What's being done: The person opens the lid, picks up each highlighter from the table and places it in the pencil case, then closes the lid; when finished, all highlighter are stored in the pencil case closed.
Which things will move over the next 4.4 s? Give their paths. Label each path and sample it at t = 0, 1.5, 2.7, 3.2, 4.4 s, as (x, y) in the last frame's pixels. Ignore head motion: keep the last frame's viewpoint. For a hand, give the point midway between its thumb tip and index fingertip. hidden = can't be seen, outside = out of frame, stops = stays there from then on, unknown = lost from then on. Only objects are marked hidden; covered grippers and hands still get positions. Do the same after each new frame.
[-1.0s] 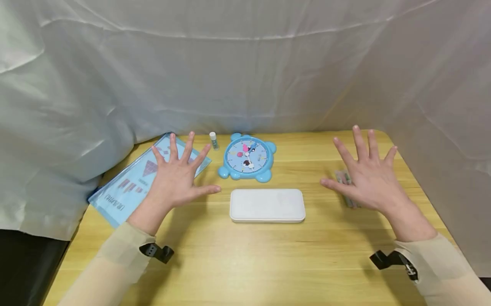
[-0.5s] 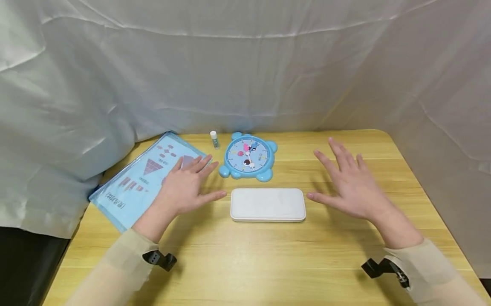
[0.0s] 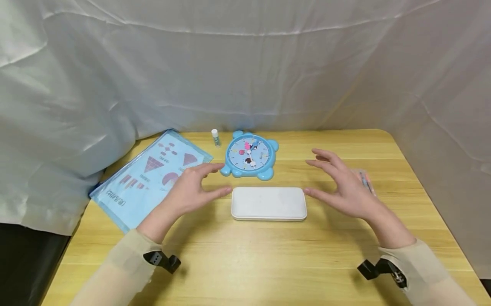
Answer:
left hand: (230, 177) (244, 202) (245, 202) (244, 201) (242, 199)
right hand: (307, 176) (280, 202) (283, 204) (282, 202) (295, 173)

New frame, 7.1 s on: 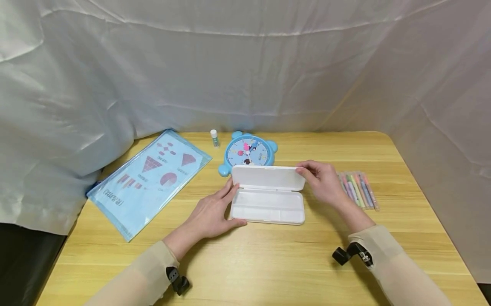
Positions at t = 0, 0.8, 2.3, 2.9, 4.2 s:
gray highlighter: (344, 190) (344, 190) (344, 190) (344, 190) (331, 187)
right hand: (297, 169) (297, 168) (319, 165) (345, 184) (339, 196)

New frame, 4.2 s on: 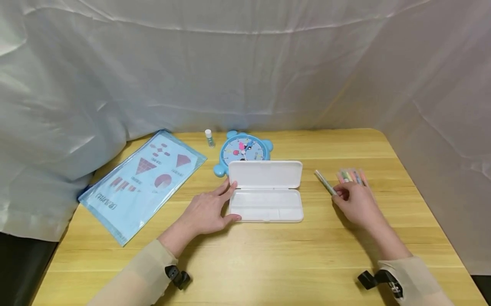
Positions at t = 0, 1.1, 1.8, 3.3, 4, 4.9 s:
gray highlighter: (327, 184) (297, 171) (262, 196) stops
right hand: (334, 193) (306, 176) (273, 197) (290, 193) (321, 189) (348, 196)

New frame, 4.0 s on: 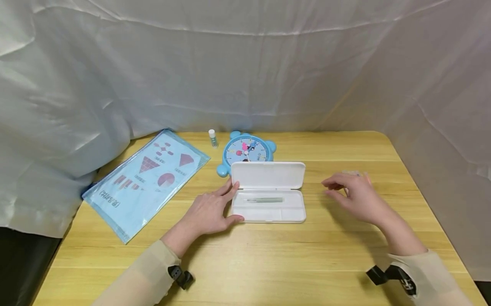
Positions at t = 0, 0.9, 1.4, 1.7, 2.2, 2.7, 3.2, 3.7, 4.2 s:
pink and purple highlighter: hidden (347, 190) (341, 192) (338, 192) (337, 178) (319, 176) (287, 181) (263, 195) (263, 199)
right hand: (325, 191) (351, 199) (345, 203) (345, 202) (345, 187) (328, 183) (298, 185) (273, 195) (272, 199)

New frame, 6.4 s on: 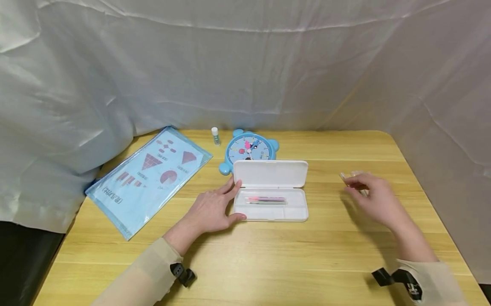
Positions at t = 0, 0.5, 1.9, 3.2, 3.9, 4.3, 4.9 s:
green and white highlighter: (352, 188) (352, 187) (344, 172) (279, 179) (265, 193) stops
right hand: (345, 186) (356, 194) (348, 178) (286, 182) (271, 194) (275, 198) (276, 194)

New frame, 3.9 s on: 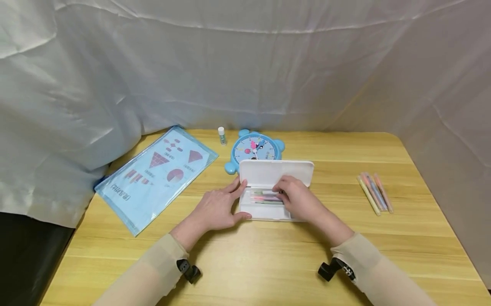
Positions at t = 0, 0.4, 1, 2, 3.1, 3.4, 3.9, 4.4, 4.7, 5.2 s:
yellow highlighter: (369, 196) (369, 196) (369, 196) hidden (363, 193) (360, 193) (358, 178) (347, 172) (332, 170) (300, 177)
right hand: (277, 194) (280, 198) (281, 194) (345, 177) (366, 200) (364, 199) (364, 183) (351, 176) (337, 175) (305, 179)

